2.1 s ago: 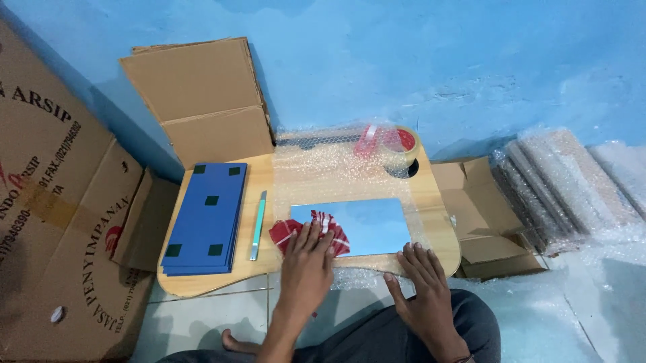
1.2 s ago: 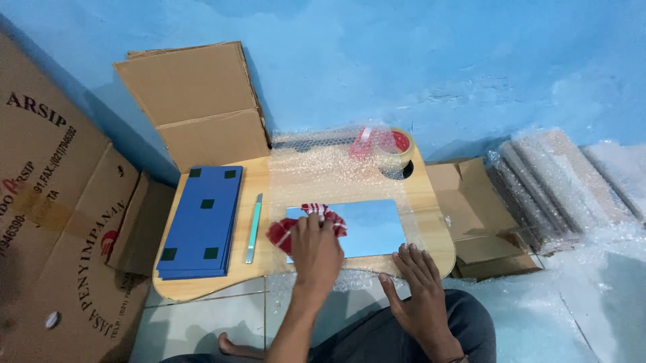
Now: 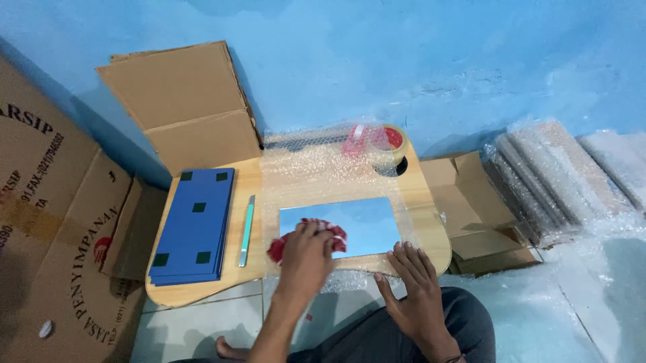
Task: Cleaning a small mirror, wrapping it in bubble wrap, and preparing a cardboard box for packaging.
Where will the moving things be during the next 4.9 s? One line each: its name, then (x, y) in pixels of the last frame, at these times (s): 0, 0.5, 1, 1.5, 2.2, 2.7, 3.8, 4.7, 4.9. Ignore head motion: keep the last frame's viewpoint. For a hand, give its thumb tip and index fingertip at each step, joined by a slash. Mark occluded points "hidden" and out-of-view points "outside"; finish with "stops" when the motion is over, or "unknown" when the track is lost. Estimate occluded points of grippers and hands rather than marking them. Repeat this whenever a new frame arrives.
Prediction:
red and white checked cloth: (307, 237) (320, 215) (355, 232) (289, 249) (280, 222) (354, 221) (368, 219) (374, 239) (350, 241)
left hand: (327, 245)/(332, 240) (337, 215)/(343, 209) (370, 242)/(384, 239) (304, 263)/(313, 260) (295, 232)/(294, 219) (377, 219)/(376, 214) (384, 226)/(389, 218) (383, 259)/(395, 253) (359, 262)/(373, 252)
right hand: (379, 279)/(390, 255) (381, 279)/(392, 257) (383, 278)/(393, 255) (381, 278)/(392, 256) (380, 279)/(391, 256) (380, 280)/(391, 257) (404, 277)/(415, 264) stops

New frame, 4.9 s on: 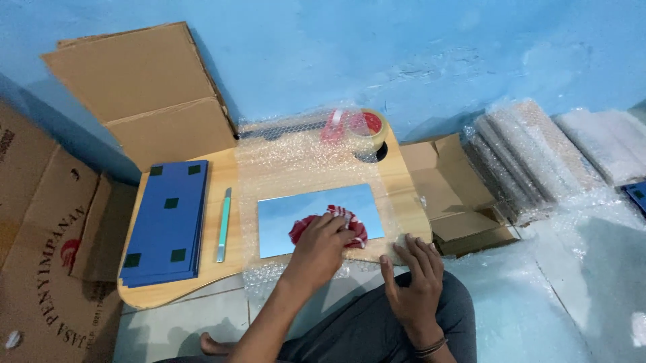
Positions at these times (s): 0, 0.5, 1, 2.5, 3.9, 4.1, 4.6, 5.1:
red and white checked cloth: (329, 226) (278, 235) (258, 217) (319, 232) (284, 216) (318, 211) (341, 223) (268, 240)
left hand: (339, 247)/(352, 236) (294, 254)/(305, 242) (278, 238)/(277, 226) (339, 249)/(343, 234) (306, 207)/(307, 199) (340, 207)/(341, 198) (366, 228)/(368, 210) (291, 238)/(293, 235)

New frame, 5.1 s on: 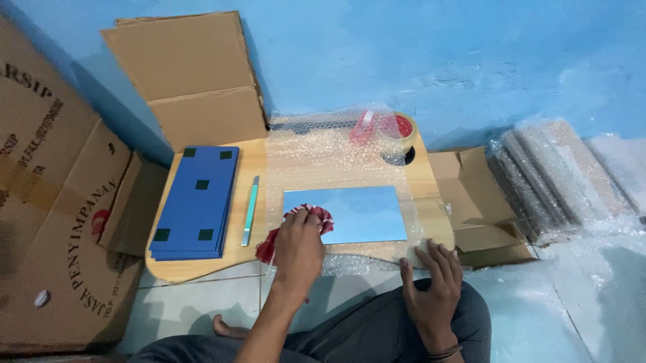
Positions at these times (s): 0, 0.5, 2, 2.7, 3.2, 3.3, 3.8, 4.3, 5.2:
red and white checked cloth: (295, 228) (277, 228) (311, 219) (234, 172) (218, 186) (213, 195) stops
left hand: (314, 231)/(316, 227) (290, 227)/(292, 216) (326, 226)/(329, 218) (243, 182)/(241, 172) (237, 202)/(226, 189) (248, 215)/(233, 193) (317, 285)/(322, 253) (309, 257)/(318, 245) (307, 220)/(315, 214)
right hand: (405, 263)/(418, 252) (404, 263)/(418, 251) (401, 263)/(415, 252) (404, 264)/(416, 251) (405, 264)/(416, 250) (404, 266)/(417, 252) (384, 279)/(391, 254) (400, 260)/(397, 247) (358, 236)/(355, 228)

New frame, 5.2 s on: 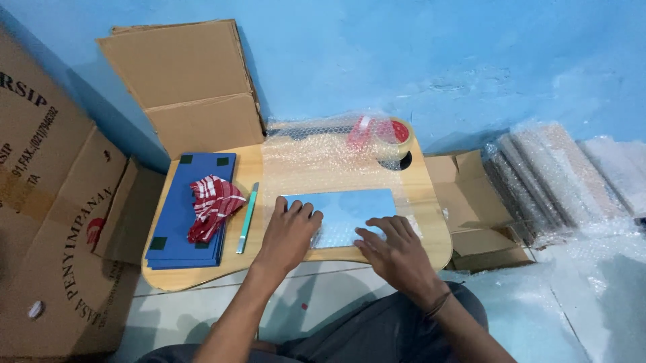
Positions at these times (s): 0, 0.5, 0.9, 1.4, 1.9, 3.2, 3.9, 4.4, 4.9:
small mirror with blue backing: (339, 218) (340, 218) (340, 217) (341, 221) (344, 234) stops
left hand: (308, 226)/(315, 219) (333, 235)/(309, 221) (313, 238)/(307, 233) (319, 247)/(308, 239) (302, 268)/(311, 250) (359, 152)/(349, 137) (352, 142)/(342, 131) (368, 151)/(342, 153) (358, 136)/(340, 142)
right hand: (359, 241)/(356, 233) (362, 255)/(364, 233) (368, 240)/(371, 221) (368, 249)/(372, 229) (373, 261)/(376, 243) (357, 255)/(359, 240) (353, 257)/(356, 241) stops

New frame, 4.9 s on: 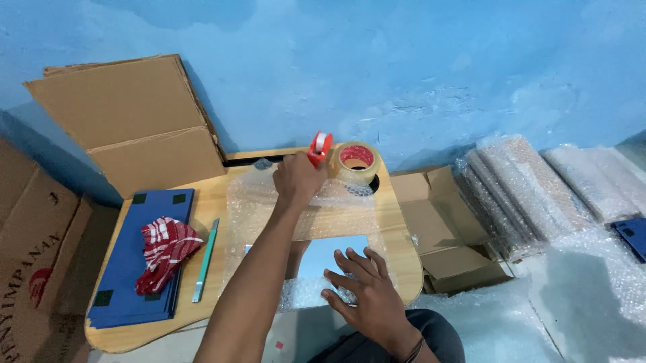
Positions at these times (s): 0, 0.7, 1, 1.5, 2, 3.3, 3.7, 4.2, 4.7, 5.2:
bubble wrap sheet: (312, 225) (275, 258) (266, 272) stops
red tape dispenser: (319, 148) (148, 227) (136, 245) (137, 248) (130, 254) (121, 265) stops
left hand: (324, 163)/(308, 169) (158, 250)/(132, 265) (147, 264)/(123, 276) (147, 272)/(131, 276) (139, 283)/(115, 284) (282, 323)/(280, 248) (280, 322)/(283, 246) (277, 320)/(281, 242) (279, 317)/(282, 237) (274, 312)/(274, 228)
right hand: (323, 294)/(327, 277) (325, 296)/(327, 282) (334, 311)/(330, 301) (350, 351)/(349, 330) (373, 299)/(373, 266) (359, 301)/(337, 229) (359, 303)/(334, 231) (361, 302)/(336, 229) (361, 296)/(338, 226) (358, 291)/(340, 209)

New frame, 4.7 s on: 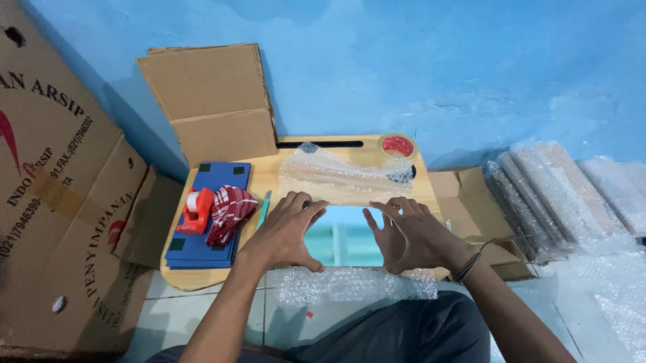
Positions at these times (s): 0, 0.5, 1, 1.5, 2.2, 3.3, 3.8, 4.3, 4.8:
small mirror with blue backing: (348, 236) (345, 229) (348, 211) (351, 215) (354, 212) (346, 244) stops
left hand: (319, 276)/(324, 209) (316, 269)/(320, 199) (308, 254)/(308, 181) (311, 263)/(308, 186) (285, 233)/(288, 226) (281, 249)/(287, 244) (282, 250)/(293, 242) (275, 253)/(293, 239) (293, 256)/(296, 240)
right hand: (392, 270)/(375, 206) (390, 264)/(379, 189) (401, 206)/(402, 188) (406, 207)/(402, 193) (415, 212)/(420, 198) (409, 248)/(401, 245) (409, 247)/(398, 245) (416, 243)/(398, 248) (412, 265)/(399, 244)

